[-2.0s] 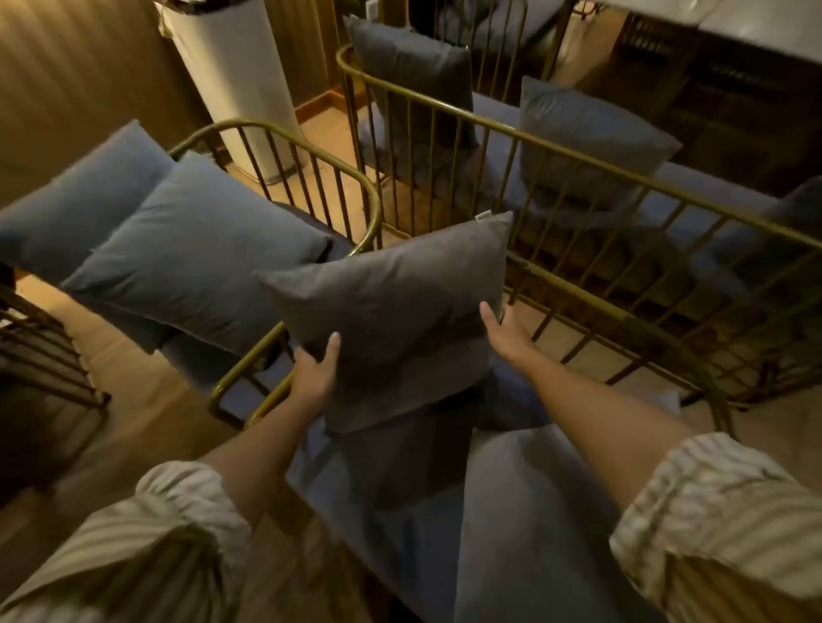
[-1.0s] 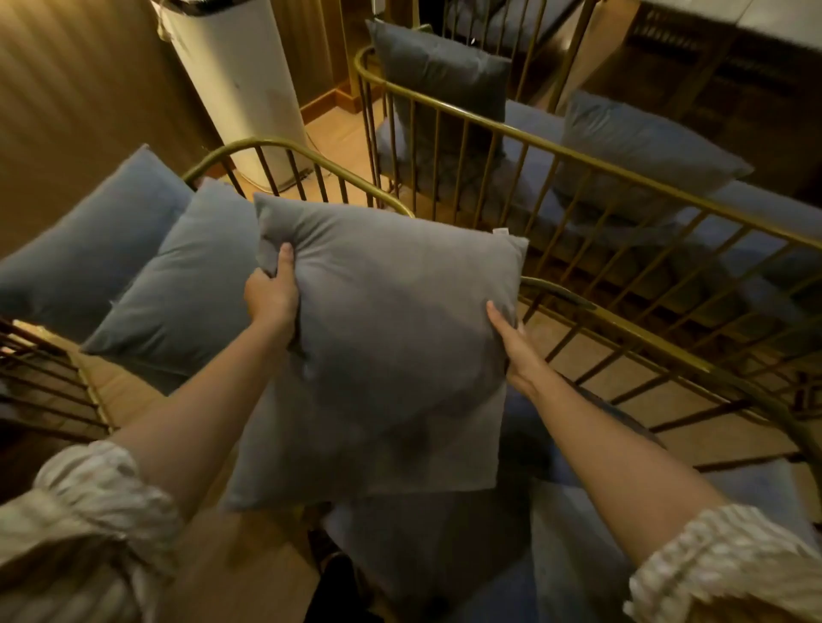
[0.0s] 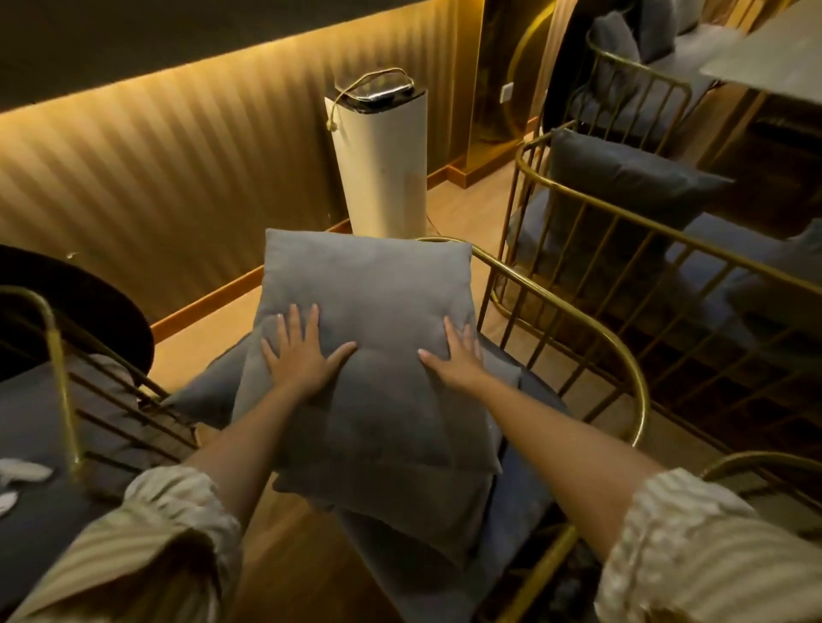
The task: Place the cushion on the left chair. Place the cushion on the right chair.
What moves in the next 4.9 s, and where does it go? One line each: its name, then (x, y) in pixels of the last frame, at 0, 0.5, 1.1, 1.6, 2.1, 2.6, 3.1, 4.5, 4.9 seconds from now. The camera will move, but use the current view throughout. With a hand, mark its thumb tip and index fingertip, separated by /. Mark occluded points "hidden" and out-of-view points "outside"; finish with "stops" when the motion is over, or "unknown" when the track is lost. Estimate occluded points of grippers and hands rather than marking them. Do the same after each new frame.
grey square cushion with tag: (369, 344) (368, 363) stops
left hand: (353, 341)/(311, 303) (473, 387)/(452, 345) outside outside outside outside outside (489, 505)/(447, 452) (326, 370)/(287, 345)
right hand: (418, 352)/(448, 318) (574, 436)/(604, 405) outside outside outside outside outside outside/(760, 576) (494, 417)/(517, 395)

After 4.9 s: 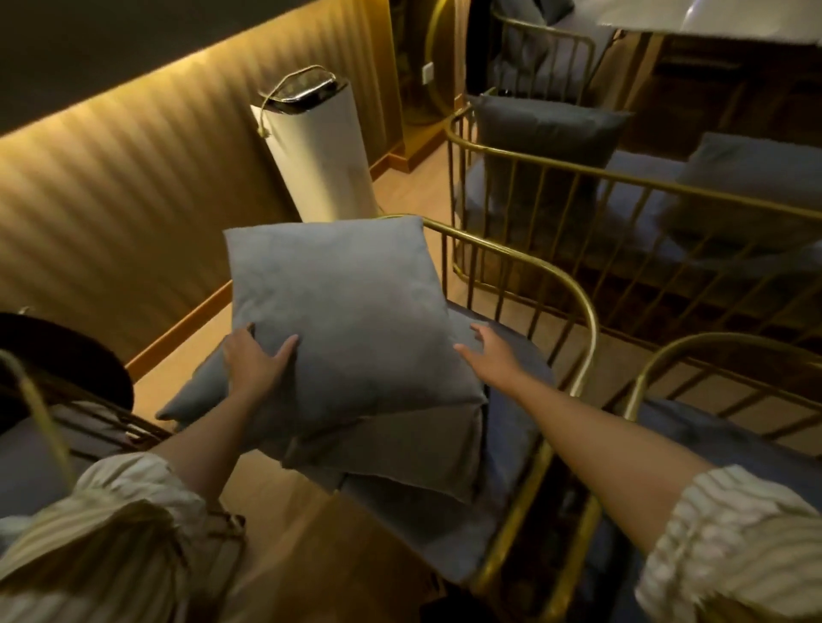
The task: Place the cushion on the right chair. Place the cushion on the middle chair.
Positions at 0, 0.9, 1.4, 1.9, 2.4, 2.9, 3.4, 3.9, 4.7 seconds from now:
grey square cushion with tag: (349, 321) (450, 293) (784, 328) outside (794, 418) outside stops
grey square cushion with tag: (405, 450) (405, 450) (405, 450) (405, 450) (405, 450) (405, 450) (405, 450) (392, 387) (408, 381)
left hand: (297, 337)/(257, 325) (364, 234)/(353, 258) (745, 305)/(671, 276) outside/(778, 331) (792, 426)/(743, 378) (697, 406)/(658, 373) (421, 368)/(394, 347) (365, 340)/(334, 318) (361, 311)/(331, 291)
right hand: (452, 345)/(470, 325) (544, 290)/(549, 304) outside outside outside outside (537, 390)/(538, 394) (458, 408)/(461, 427) (478, 381)/(488, 395)

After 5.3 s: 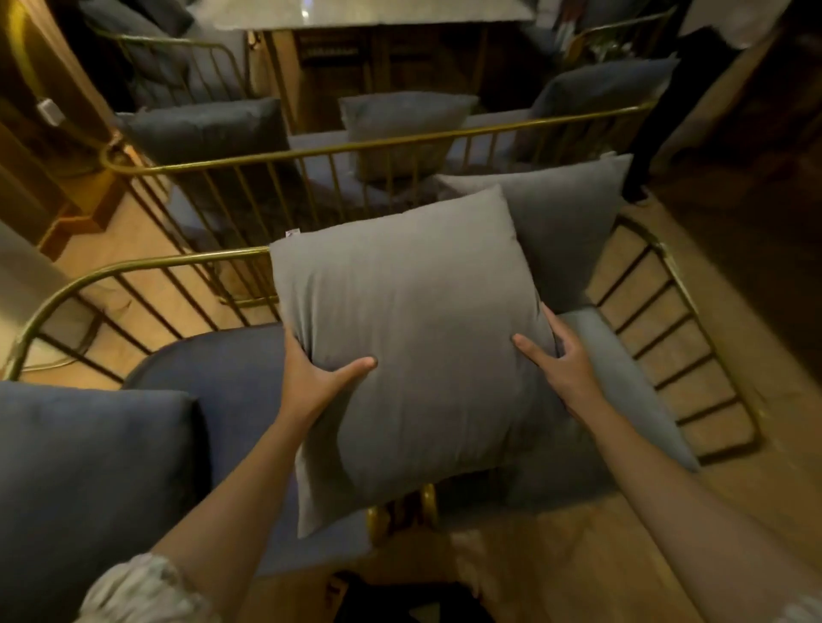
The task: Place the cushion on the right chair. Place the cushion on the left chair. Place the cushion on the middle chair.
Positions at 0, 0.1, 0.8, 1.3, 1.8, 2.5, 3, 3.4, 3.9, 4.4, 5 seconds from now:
grey square cushion with tag: (417, 347) (458, 356) (555, 392) (568, 384) stops
blue-grey square cushion with marks: (90, 482) (90, 482) (90, 482) (90, 482) (90, 482) (127, 502) (157, 483) (243, 445) (236, 458) (218, 440) (218, 440)
left hand: (375, 363)/(298, 315) (436, 373)/(351, 323) (574, 452)/(521, 370) (449, 468)/(412, 409) (53, 555)/outside outside (9, 500)/outside (131, 469)/(102, 438) (152, 494)/(130, 450) (191, 444)/(161, 433) (452, 398)/(435, 380)
right hand: (513, 339)/(537, 303) (567, 352)/(591, 320) (608, 402)/(639, 365) (499, 426)/(509, 380) (247, 478)/(270, 452) (152, 467)/(196, 474) (172, 451)/(207, 467) (238, 441)/(288, 435) (258, 447)/(299, 420) (283, 418)/(310, 398) (614, 379)/(638, 378)

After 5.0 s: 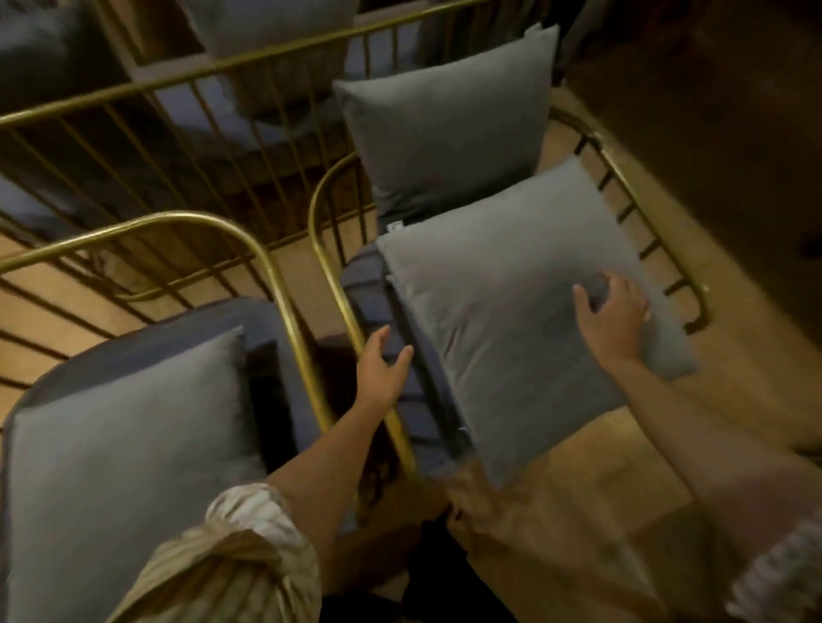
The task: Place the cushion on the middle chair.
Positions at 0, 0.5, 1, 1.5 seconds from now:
grey square cushion with tag: (533, 315) (524, 319) (411, 260) (131, 269)
left hand: (411, 350)/(388, 334) (466, 283)/(441, 307) (298, 239)/(276, 269) outside
right hand: (578, 288)/(600, 281) (649, 242)/(655, 275) (553, 190)/(530, 216) (181, 225)/(221, 205)

